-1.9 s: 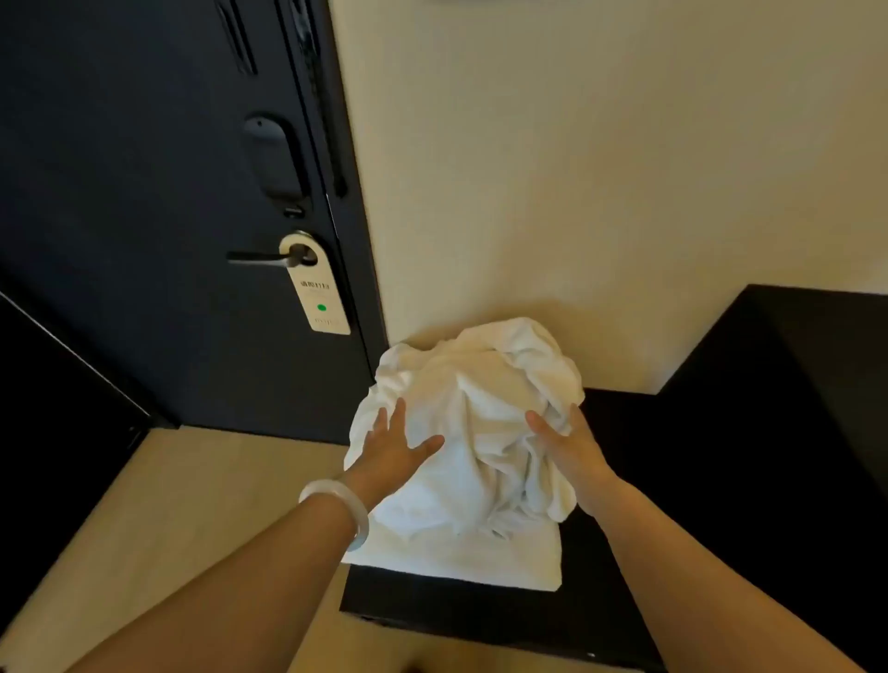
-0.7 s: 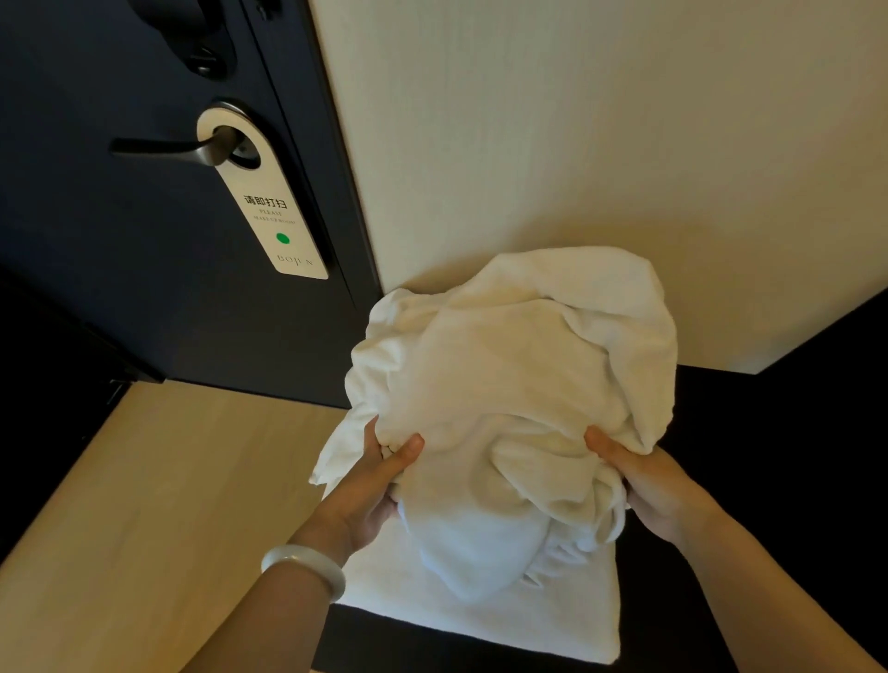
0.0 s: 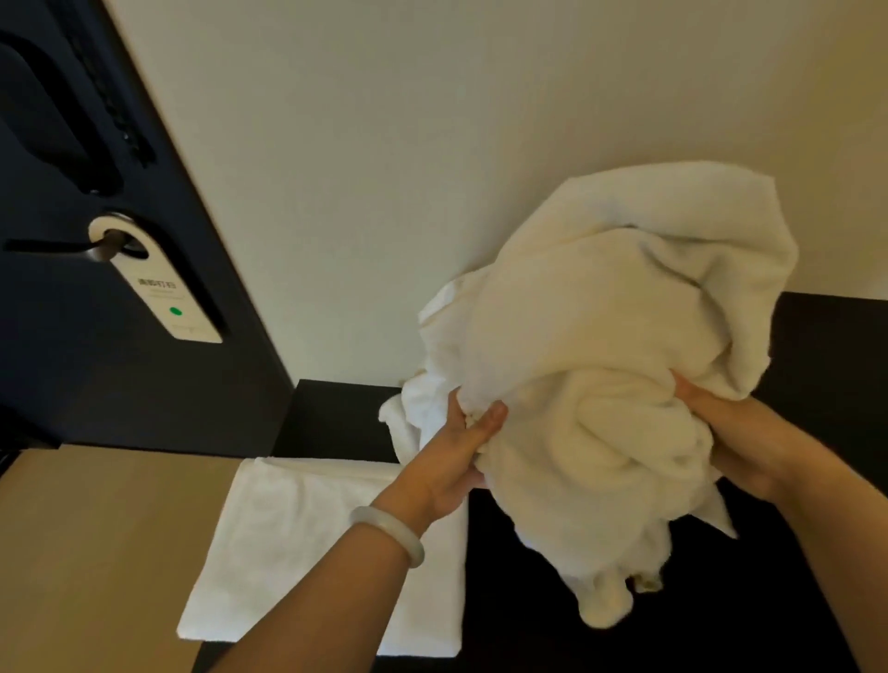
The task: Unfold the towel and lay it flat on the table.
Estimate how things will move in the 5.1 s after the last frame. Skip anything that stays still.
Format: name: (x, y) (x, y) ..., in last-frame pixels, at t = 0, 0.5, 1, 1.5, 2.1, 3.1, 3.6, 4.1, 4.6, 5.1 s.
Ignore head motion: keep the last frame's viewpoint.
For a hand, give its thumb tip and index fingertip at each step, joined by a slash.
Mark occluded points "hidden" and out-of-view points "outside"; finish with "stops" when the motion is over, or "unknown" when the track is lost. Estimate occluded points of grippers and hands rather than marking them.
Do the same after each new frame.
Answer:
white bath towel: (610, 347) (544, 430) (539, 414) (534, 421) (732, 308) outside outside outside outside outside
pile of crumpled white linens: (590, 395) (550, 469) (536, 458) (591, 426) stops
left hand: (511, 403)/(488, 380) (505, 441)/(452, 414) (541, 461)/(522, 406) (489, 449)/(440, 408) (645, 189)/(657, 197) outside outside outside outside outside
right hand: (663, 365)/(633, 357) (600, 438)/(648, 418) (554, 432)/(574, 391) (591, 422)/(624, 414) outside outside outside outside outside outside

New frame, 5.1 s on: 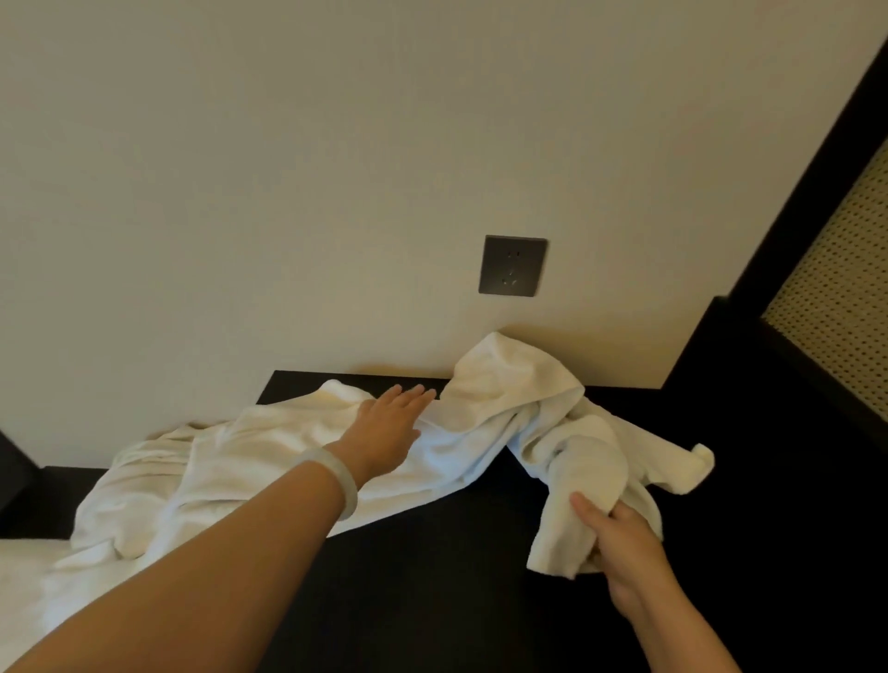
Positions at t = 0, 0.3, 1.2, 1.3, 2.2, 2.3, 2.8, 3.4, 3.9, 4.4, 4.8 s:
white bath towel: (458, 433) (467, 434) (458, 400) (453, 387) (451, 429) (459, 410) (419, 441) (462, 479) (486, 468) (484, 493) (488, 489)
left hand: (418, 427)/(432, 384) (427, 403)/(427, 409) (417, 401)/(403, 409) (390, 393)/(361, 406) (467, 400)/(462, 400) (483, 409)/(458, 402) (493, 436)/(501, 457) (617, 515)/(611, 496) (557, 515)/(568, 497) (553, 474)/(532, 480) (513, 459)/(511, 463)
right hand: (569, 496)/(574, 490) (569, 466)/(567, 458) (609, 264)/(604, 279) (647, 255)/(653, 259) (475, 422)/(466, 407) (485, 426)/(480, 406) (544, 460)/(535, 440) (716, 605)/(713, 591) (743, 643)/(744, 629) (731, 641)/(730, 625) (732, 638)/(730, 627)

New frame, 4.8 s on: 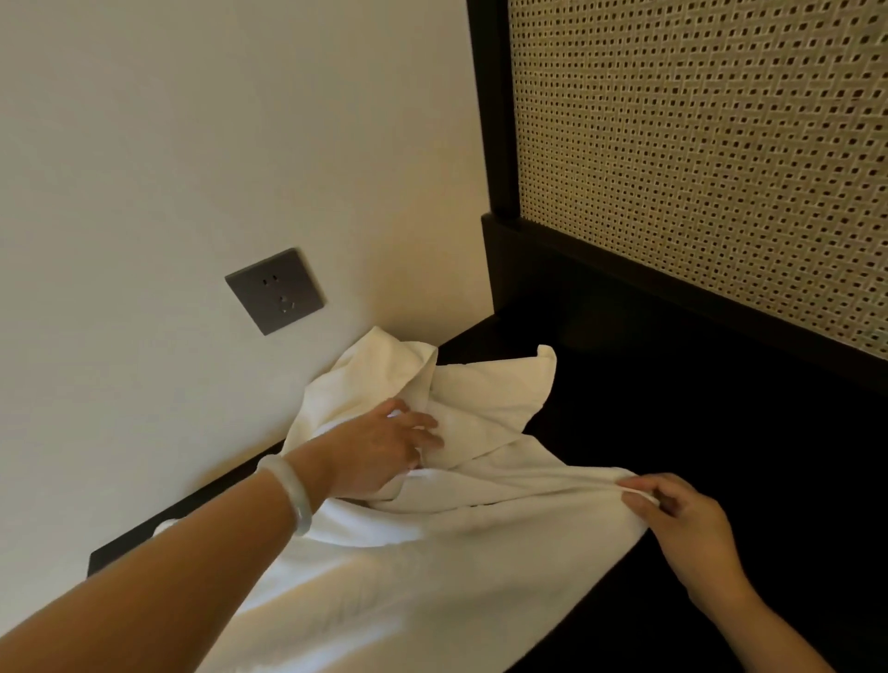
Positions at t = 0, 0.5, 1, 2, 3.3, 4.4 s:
white bath towel: (382, 520) (394, 480) (164, 254) (315, 474) (306, 421) outside
left hand: (392, 473)/(393, 477) (328, 429)/(331, 430) outside (159, 478)/(143, 502) (155, 385)/(142, 404) unknown
right hand: (626, 494)/(619, 488) (603, 380)/(594, 382) outside (426, 236)/(422, 224) (428, 158)/(412, 144) unknown

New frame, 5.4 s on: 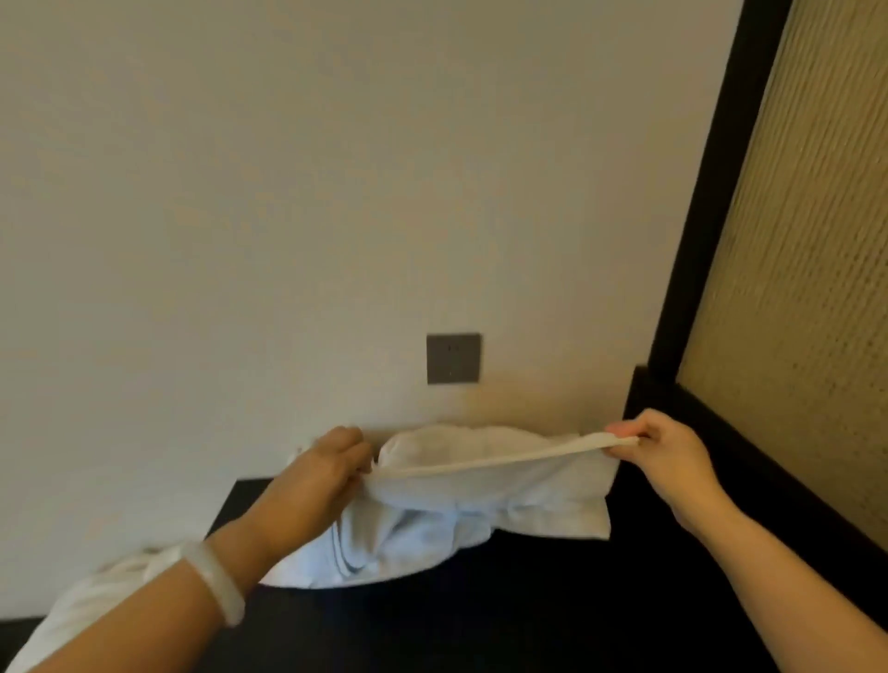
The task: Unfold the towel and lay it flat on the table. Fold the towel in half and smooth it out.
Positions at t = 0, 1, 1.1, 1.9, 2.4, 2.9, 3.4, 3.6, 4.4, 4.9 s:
white bath towel: (444, 500) (454, 578) (453, 578) (451, 579) (506, 609) (507, 607) (480, 623) (469, 621) (419, 640) (394, 659)
left hand: (357, 476)/(364, 480) outside outside outside/(457, 639) outside/(330, 649) (386, 610)/(395, 618) (303, 672)/(318, 635) outside/(278, 670) outside outside
right hand: (605, 446)/(614, 444) outside outside (528, 651)/(534, 594) (574, 664)/(596, 652) outside/(470, 626) outside/(464, 621) outside/(467, 623) outside/(453, 659) outside

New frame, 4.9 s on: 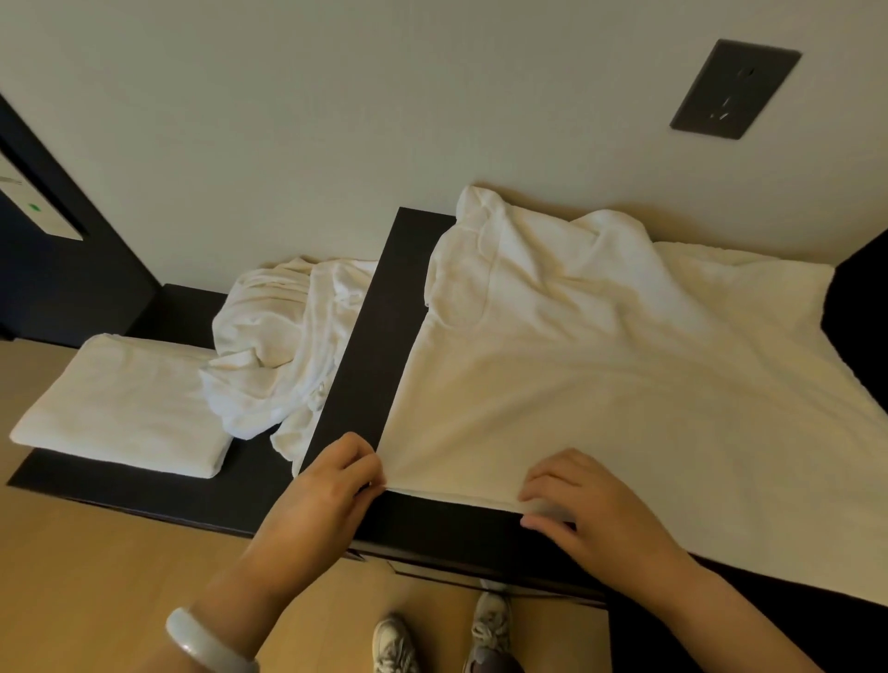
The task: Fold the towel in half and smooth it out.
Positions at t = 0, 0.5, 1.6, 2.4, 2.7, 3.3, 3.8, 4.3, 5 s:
white bath towel: (631, 389) (628, 392) (603, 414) (588, 413) (572, 404) (588, 405) (579, 395) (582, 392) (595, 397)
left hand: (382, 491)/(391, 492) (379, 485)/(392, 478) (357, 449)/(340, 479) (384, 317)/(376, 331) (383, 290)/(375, 289) (510, 377)/(494, 340) (626, 418)/(617, 380) (622, 416)/(614, 375) (673, 453)/(659, 443)
right hand: (524, 517)/(521, 505) (521, 497)/(523, 500) (518, 489)/(523, 438) (587, 381)/(599, 367) (586, 375)/(590, 346) (695, 382)/(701, 348) (761, 438)/(751, 392) (827, 475)/(841, 433) (869, 481)/(871, 478)

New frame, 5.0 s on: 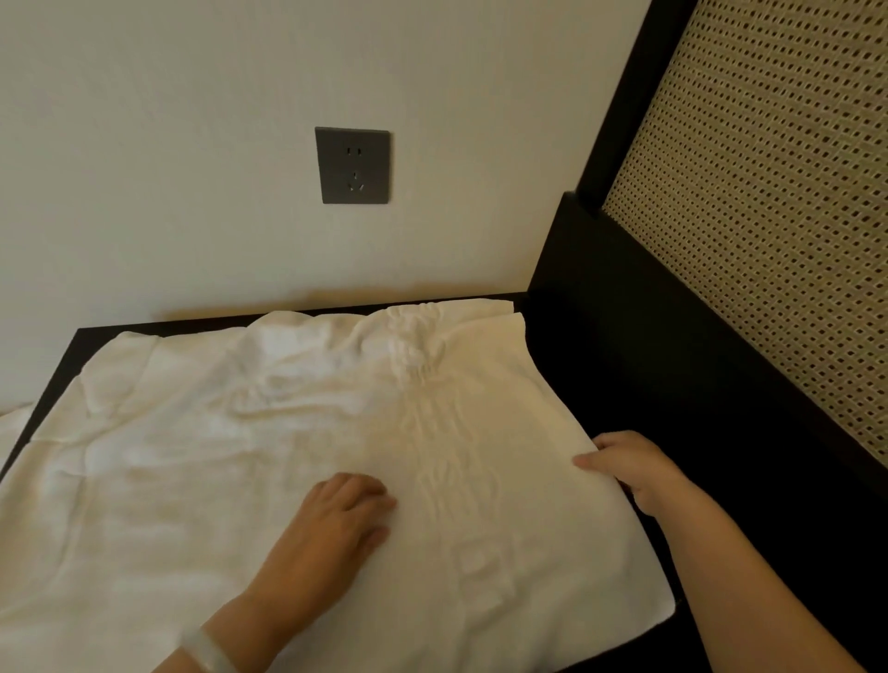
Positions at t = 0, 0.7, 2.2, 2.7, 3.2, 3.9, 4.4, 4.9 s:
white bath towel: (319, 486) (323, 488) (334, 505) (326, 504) (328, 499) (316, 496) (322, 508) (317, 529)
left hand: (389, 523)/(391, 509) (378, 504)/(385, 520) (254, 574)/(291, 546) (192, 603)/(149, 574) (95, 595)/(88, 582) outside (51, 521)/(25, 485) (84, 662)/(72, 590)
right hand: (573, 467)/(578, 460) (579, 462)/(573, 461) (440, 494)/(455, 455) (386, 501)/(398, 461) (307, 530)/(317, 477) (285, 531)/(314, 479) (326, 467)/(370, 409) (374, 553)/(400, 499)

